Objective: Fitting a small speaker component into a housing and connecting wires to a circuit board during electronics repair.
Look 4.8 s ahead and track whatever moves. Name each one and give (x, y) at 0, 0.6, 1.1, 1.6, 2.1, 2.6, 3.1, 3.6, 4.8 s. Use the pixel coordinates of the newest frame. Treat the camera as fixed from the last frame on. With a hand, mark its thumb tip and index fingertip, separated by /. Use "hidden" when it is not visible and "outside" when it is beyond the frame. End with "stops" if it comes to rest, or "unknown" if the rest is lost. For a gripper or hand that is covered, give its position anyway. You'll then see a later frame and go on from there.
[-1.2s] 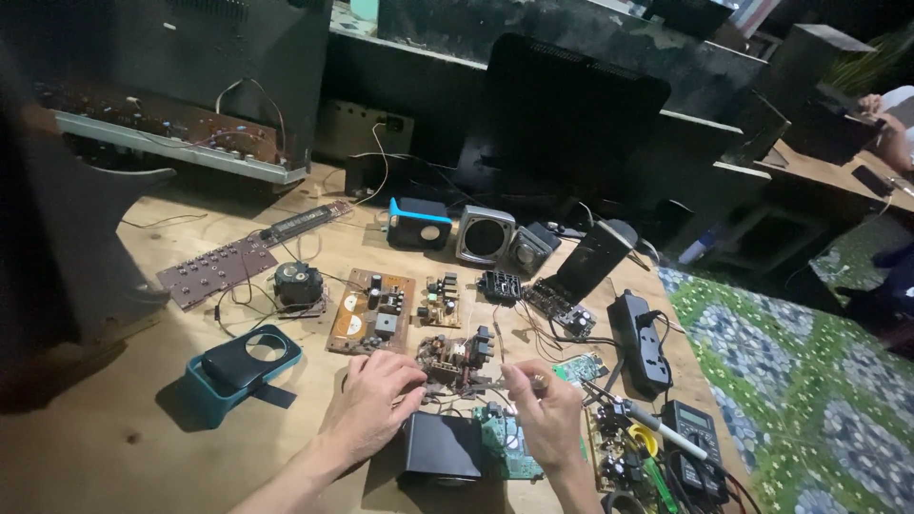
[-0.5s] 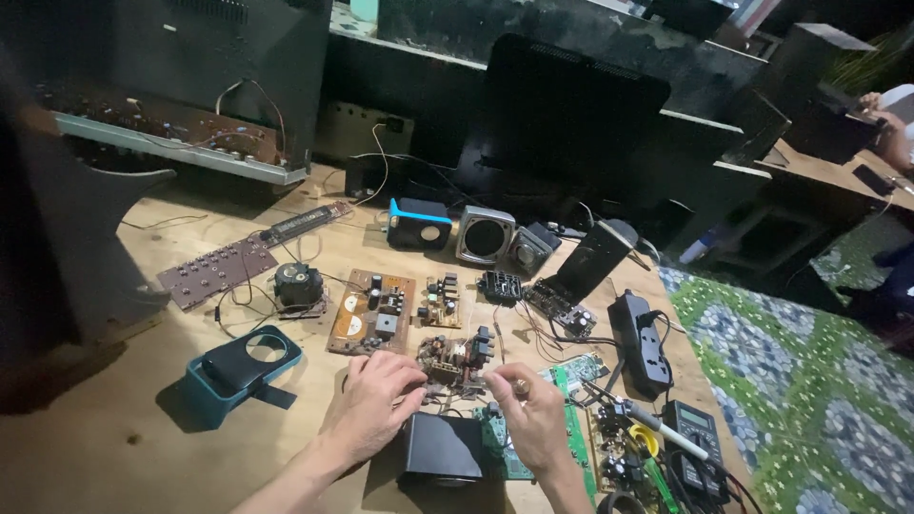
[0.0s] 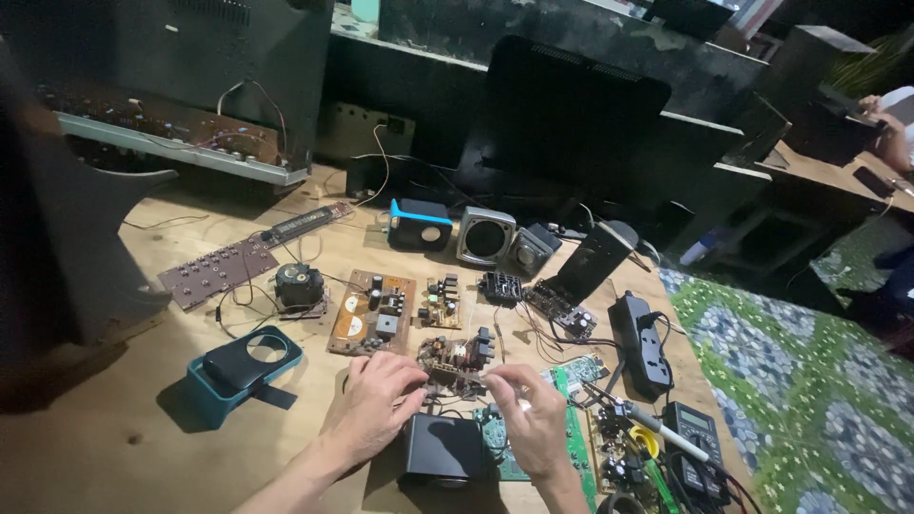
right hand: (489, 381)/(484, 380) (499, 377)/(497, 380) (501, 375)/(500, 377) (486, 381)/(484, 378) (509, 372)/(500, 371) (515, 367)/(504, 372) (508, 370)/(500, 369) (488, 380)/(486, 375) (485, 381)/(485, 372)

